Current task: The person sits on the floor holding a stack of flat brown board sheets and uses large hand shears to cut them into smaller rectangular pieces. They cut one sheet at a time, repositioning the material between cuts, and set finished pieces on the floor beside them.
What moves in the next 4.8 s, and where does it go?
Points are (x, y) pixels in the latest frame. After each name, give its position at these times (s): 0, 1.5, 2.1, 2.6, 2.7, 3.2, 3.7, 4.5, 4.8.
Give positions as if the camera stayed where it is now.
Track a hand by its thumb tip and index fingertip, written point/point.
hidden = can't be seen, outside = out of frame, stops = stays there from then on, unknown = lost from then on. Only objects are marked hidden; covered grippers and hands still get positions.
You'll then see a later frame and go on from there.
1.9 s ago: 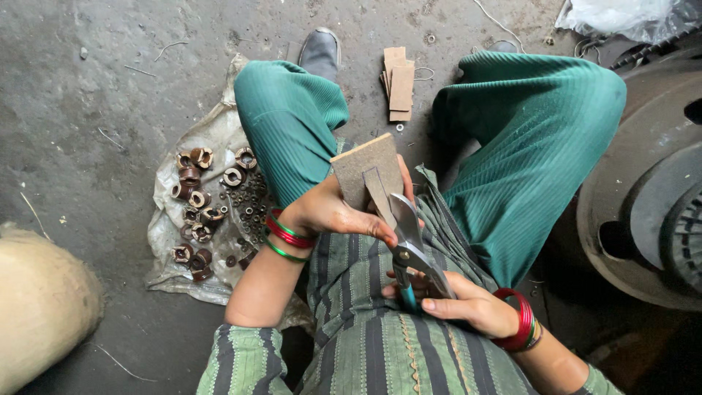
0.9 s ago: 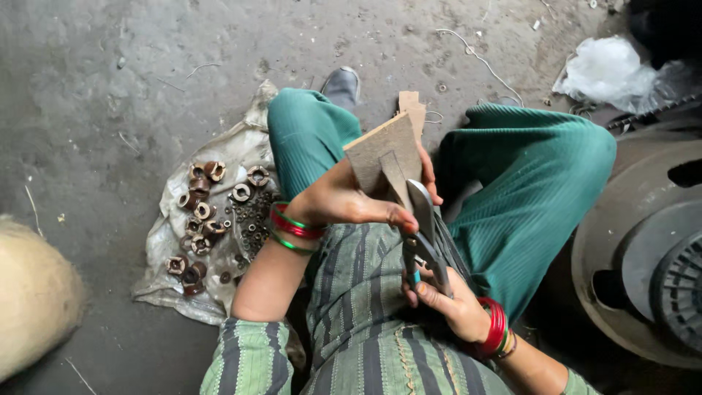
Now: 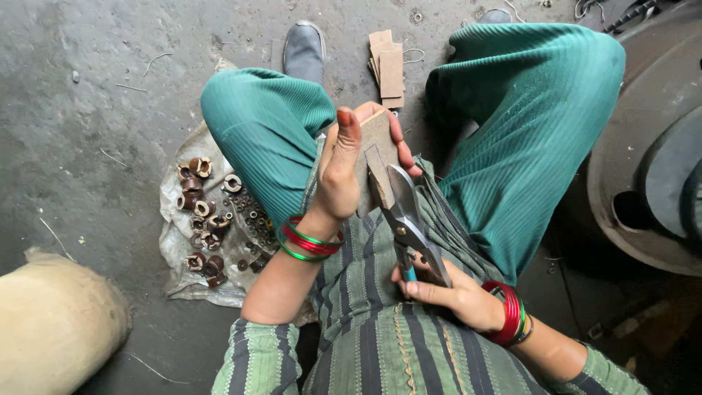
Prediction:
large metal shears with teal handles: (408, 230) (406, 219) (402, 219) (390, 214) (396, 219) (406, 218) (412, 147) (407, 176) (397, 187)
brown board sheet with slot: (373, 157) (381, 168) (375, 162) (359, 161) (364, 165) (373, 169) (371, 98) (350, 101) (353, 115)
left hand: (336, 112)/(393, 137) (357, 123)/(400, 143) (343, 105)/(399, 140) (334, 118)/(381, 136) (336, 120)/(387, 143) (351, 124)/(393, 147) (354, 73)/(371, 69) (320, 71)/(327, 108) (329, 103)/(327, 131)
right hand: (408, 288)/(397, 283) (423, 283)/(402, 244) (407, 272)/(397, 259) (399, 268)/(395, 257) (404, 269)/(391, 247) (402, 262)/(398, 254) (408, 207)/(412, 202) (433, 241)/(408, 218) (417, 245)/(396, 226)

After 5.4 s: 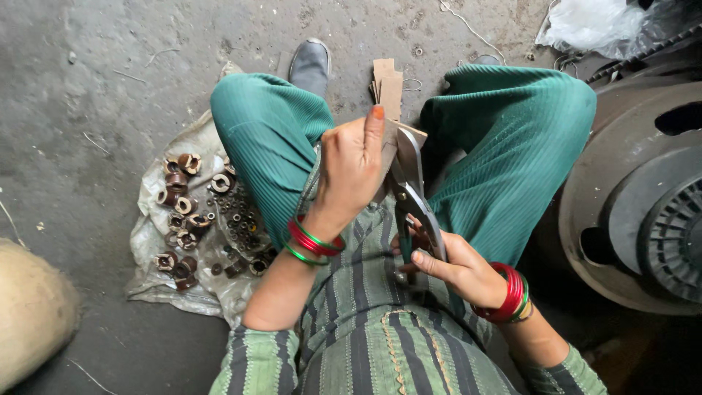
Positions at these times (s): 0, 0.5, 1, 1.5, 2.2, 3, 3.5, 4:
large metal shears with teal handles: (411, 201) (424, 217) (421, 229) (438, 239) (495, 170) (381, 222) (391, 239) (394, 237)
brown board sheet with slot: (393, 148) (400, 158) (389, 168) (342, 133) (386, 187) (341, 129) (361, 150) (408, 132)
left hand: (378, 109)/(367, 146) (409, 118)/(381, 148) (402, 128)/(376, 154) (366, 95)/(344, 125) (393, 212)/(384, 141) (354, 149)/(322, 98) (363, 180)/(336, 126) (396, 171)/(374, 114)
right hand: (415, 255)/(397, 240) (433, 271)/(406, 258) (418, 285)/(413, 281) (440, 295)/(437, 276) (423, 211)/(437, 192) (418, 304)/(372, 268) (412, 305)/(392, 268) (424, 318)/(386, 262)

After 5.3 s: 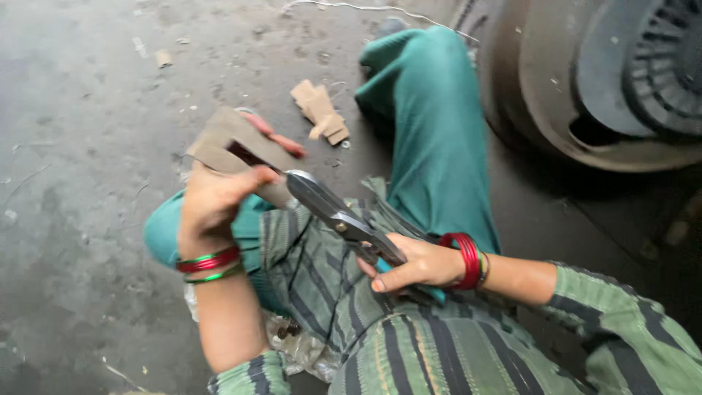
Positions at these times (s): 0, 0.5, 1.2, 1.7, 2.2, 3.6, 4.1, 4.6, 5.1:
large metal shears with teal handles: (351, 226) (464, 205) (471, 175) (435, 154) (442, 107) (412, 129) (415, 101) (391, 162) (377, 148)
brown board sheet with slot: (244, 156) (554, 31) (678, 2) (678, 2) (678, 2) hidden hidden hidden hidden
plain brown board sheet: hidden hidden hidden (315, 114) (323, 109) (362, 208) (371, 201) (380, 224) (364, 202)
left hand: (274, 166)/(256, 131) (561, 41)/(546, 34) (316, 58)/(308, 57) (327, 107)/(303, 113) (300, 85)/(321, 75) (323, 230)/(295, 218) (347, 261)/(288, 220) (378, 234)/(355, 214) (368, 189)/(354, 171)
right hand: (377, 290)/(378, 279) (453, 302)/(406, 248) (454, 266)/(426, 230) (425, 240)/(404, 211) (389, 175)/(394, 159) (408, 211)/(393, 174) (419, 189)/(401, 141) (395, 228)/(387, 186) (393, 200)/(395, 154)

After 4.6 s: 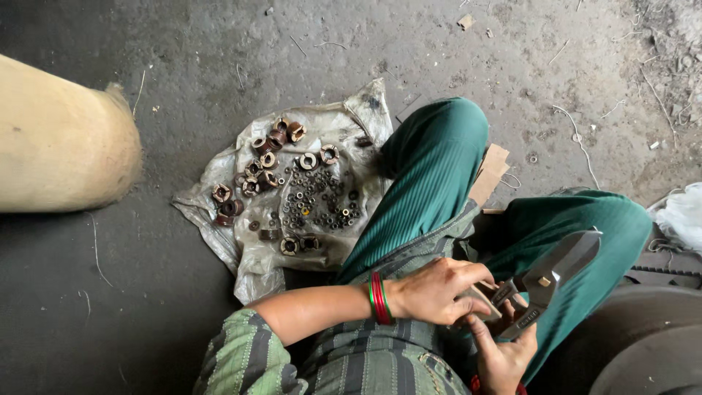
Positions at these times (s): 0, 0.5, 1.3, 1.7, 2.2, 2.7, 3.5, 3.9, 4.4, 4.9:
large metal shears with teal handles: (537, 289) (536, 269) (568, 328) (548, 342) (552, 290) (563, 273) (579, 313) (563, 305) (546, 306) (542, 297)
plain brown board sheet: (480, 304) (493, 281) (515, 350) (510, 355) (510, 316) (511, 288) (532, 312) (516, 291) (504, 289) (503, 275)
left hand: (486, 311)/(491, 281) (513, 281)/(516, 260) (542, 358)/(540, 322) (529, 369)/(530, 335) (536, 325)/(530, 294) (529, 301)/(525, 272) (540, 331)/(528, 283) (522, 307)/(501, 290) (513, 287)/(502, 284) (511, 268)/(504, 271)
right hand: (474, 316)/(507, 291) (495, 302)/(537, 286) (565, 342)/(568, 323) (539, 352)/(534, 335) (534, 305)/(524, 291) (508, 274)/(509, 256) (522, 320)/(530, 290) (513, 301)/(524, 283) (490, 307)/(510, 284) (484, 307)/(499, 304)

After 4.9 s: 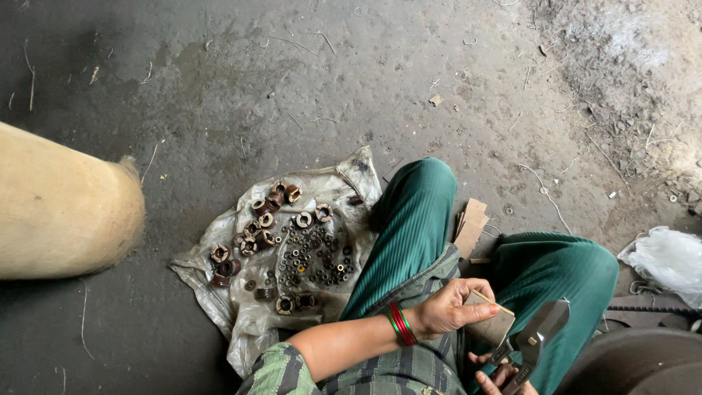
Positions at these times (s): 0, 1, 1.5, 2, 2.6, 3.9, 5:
large metal shears with teal handles: (531, 342) (467, 345) (467, 341) (493, 364) hidden (464, 303) (501, 343)
plain brown board sheet: (487, 318) (506, 259) (487, 265) (499, 281) (662, 332) (490, 253) (530, 269)
left hand: (494, 310)/(488, 314) (514, 252)/(503, 253) (494, 253)/(483, 256) (506, 270)/(501, 274) (679, 346)/(668, 307) (495, 245)/(485, 249) (538, 255)/(526, 258)
right hand: (478, 357)/(492, 353) outside/(439, 385) outside/(445, 379) outside (483, 358)/(478, 337) (476, 300)/(471, 313) outside/(488, 361)

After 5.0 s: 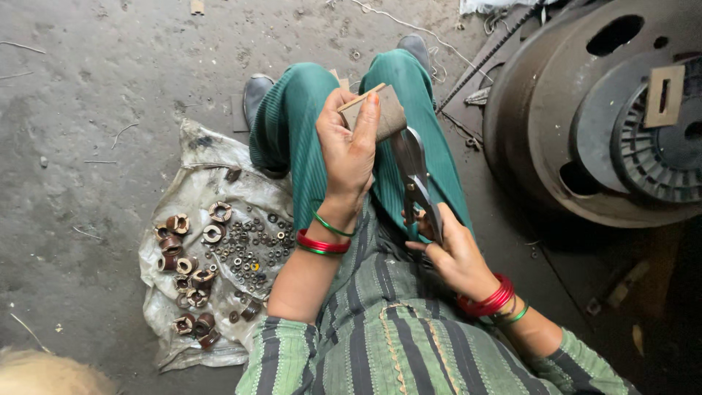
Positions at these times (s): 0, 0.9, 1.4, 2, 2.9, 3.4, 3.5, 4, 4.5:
large metal shears with teal handles: (415, 184) (418, 228) (423, 245) (409, 242) (420, 293) (422, 301) (419, 301) (422, 311) (424, 316)
plain brown board sheet: (374, 114) (398, 150) (398, 171) (380, 176) (349, 298) (341, 307) (338, 307) (335, 323) (346, 342)
left hand: (369, 96)/(363, 108) (398, 137)/(386, 154) (397, 161)/(389, 175) (378, 170)/(360, 181) (331, 290)/(342, 287) (329, 303)/(331, 287) (332, 302)/(329, 286) (311, 343)/(323, 301) (334, 328)/(326, 314)
right hand: (429, 244)/(417, 208) (418, 296)/(414, 225) (430, 315)/(411, 244) (421, 302)/(415, 249) (453, 259)/(495, 244) (451, 267)/(496, 250) (452, 267)/(499, 252) (448, 271)/(503, 260) (458, 273)/(490, 252)

